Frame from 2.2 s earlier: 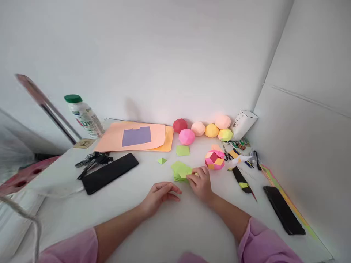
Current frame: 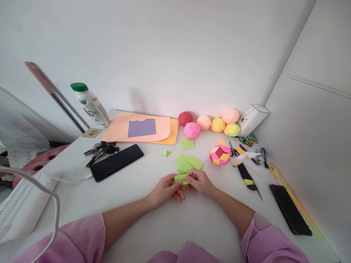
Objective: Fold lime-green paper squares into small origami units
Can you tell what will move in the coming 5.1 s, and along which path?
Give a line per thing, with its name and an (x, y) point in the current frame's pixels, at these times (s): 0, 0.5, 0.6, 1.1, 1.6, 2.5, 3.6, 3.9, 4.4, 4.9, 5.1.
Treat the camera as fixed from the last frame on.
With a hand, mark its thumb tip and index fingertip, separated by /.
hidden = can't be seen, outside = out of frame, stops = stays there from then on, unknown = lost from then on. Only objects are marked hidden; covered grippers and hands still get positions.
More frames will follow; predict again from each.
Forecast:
left hand: (185, 180)/(183, 183) (184, 180)/(182, 184) (184, 180)/(182, 184) (184, 180)/(183, 184) (185, 181)/(181, 186) (184, 185)/(180, 193) (184, 183)/(180, 188) (186, 185)/(181, 190) (184, 184)/(180, 188) (184, 186)/(181, 190) (183, 185)/(178, 188)
right hand: (186, 178)/(187, 181) (186, 177)/(187, 181) (186, 177)/(187, 181) (186, 178)/(187, 181) (187, 177)/(187, 180) (185, 189)/(184, 189) (190, 181)/(191, 182) (185, 190)/(184, 187) (188, 183)/(190, 181) (186, 185)/(187, 188) (187, 183)/(189, 185)

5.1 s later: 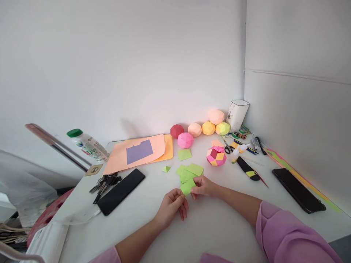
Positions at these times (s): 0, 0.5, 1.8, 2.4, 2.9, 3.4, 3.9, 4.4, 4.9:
left hand: (186, 194)/(182, 199) (180, 186)/(183, 190) (183, 190)/(183, 188) (185, 190)/(186, 193) (183, 188)/(184, 194) (182, 187)/(183, 192) (184, 188)/(185, 194) (189, 193)/(188, 195) (186, 191)/(185, 191)
right hand: (190, 191)/(193, 192) (187, 193)/(187, 197) (189, 188)/(184, 192) (188, 184)/(196, 190) (190, 188)/(189, 180) (187, 198)/(187, 194) (187, 192)/(188, 193) (187, 191)/(190, 193) (186, 190)/(186, 184)

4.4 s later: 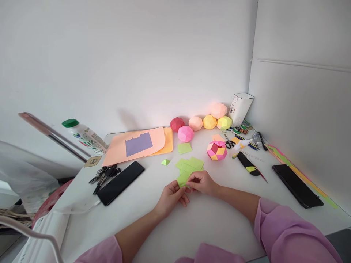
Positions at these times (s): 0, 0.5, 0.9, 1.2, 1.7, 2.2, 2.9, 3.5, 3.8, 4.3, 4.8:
lime-green paper square: (184, 180) (182, 179) (182, 181) (182, 181) (183, 182) (186, 186) (182, 182) (185, 178) (184, 179) (186, 181) (188, 188)
left hand: (188, 186)/(188, 188) (185, 184)/(185, 184) (186, 185)/(185, 186) (187, 185)/(186, 188) (187, 185)/(186, 190) (189, 189)/(186, 195) (186, 186)/(182, 190) (184, 185)/(180, 190) (183, 183)/(175, 185) (183, 183)/(184, 180) (183, 187)/(176, 189)
right hand: (187, 184)/(189, 186) (186, 184)/(186, 178) (186, 181)/(190, 182) (186, 182)/(191, 182) (186, 181)/(190, 182) (190, 191)/(190, 190) (191, 185)/(192, 185) (188, 183)/(191, 185) (187, 185)/(192, 184) (189, 183)/(189, 180) (189, 186)/(195, 186)

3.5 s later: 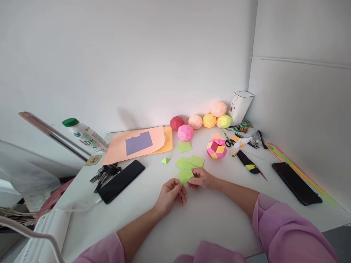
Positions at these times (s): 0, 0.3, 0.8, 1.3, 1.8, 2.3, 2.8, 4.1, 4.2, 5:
lime-green paper square: (185, 176) (184, 177) (186, 179) (188, 186) (184, 183) (184, 184) (185, 184) (187, 186) (188, 187) (190, 188)
left hand: (184, 183)/(180, 188) (183, 181)/(175, 183) (183, 181)/(184, 178) (183, 185)/(177, 187) (183, 187)/(186, 177) (184, 186)/(188, 180) (185, 187)/(189, 183) (184, 184)/(184, 182) (184, 184)/(183, 182) (181, 183)/(182, 187)

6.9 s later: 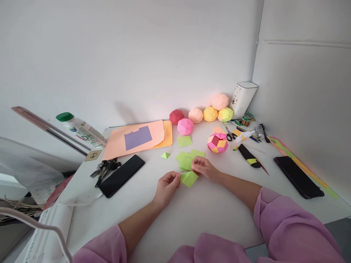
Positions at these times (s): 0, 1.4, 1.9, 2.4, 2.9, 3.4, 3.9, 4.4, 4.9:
left hand: (180, 175)/(180, 179) (180, 174)/(176, 170) (183, 180)/(185, 170) (184, 180)/(184, 169) (184, 178)/(185, 173) (185, 179)/(186, 173) (185, 178)/(189, 173) (186, 179)/(190, 175) (185, 179)/(190, 176)
right hand: (192, 168)/(193, 168) (189, 176)/(189, 175) (189, 179)/(184, 169) (189, 178)/(191, 178) (189, 175)/(192, 176) (189, 174)/(191, 176) (188, 175)/(189, 171) (189, 176)/(190, 174) (189, 176)/(191, 174)

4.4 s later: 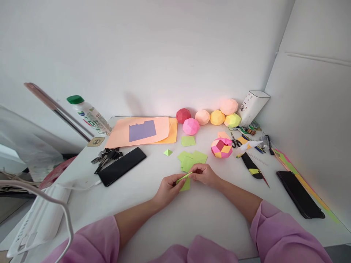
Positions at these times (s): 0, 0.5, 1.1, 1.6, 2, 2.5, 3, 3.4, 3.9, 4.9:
left hand: (186, 180)/(190, 177) (185, 180)/(190, 178) (185, 180)/(189, 179) (185, 180)/(188, 180) (186, 179)/(189, 181) (185, 179)/(184, 181) (184, 179)/(182, 182) (179, 175)/(177, 178) (184, 178)/(182, 183) (182, 175)/(179, 181)
right hand: (189, 177)/(190, 176) (190, 177)/(192, 176) (190, 177)/(192, 176) (191, 176)/(192, 176) (189, 178)/(187, 175) (189, 178)/(187, 178) (188, 179)/(188, 180) (190, 175)/(189, 177) (188, 179)/(188, 181) (194, 168)/(196, 170)

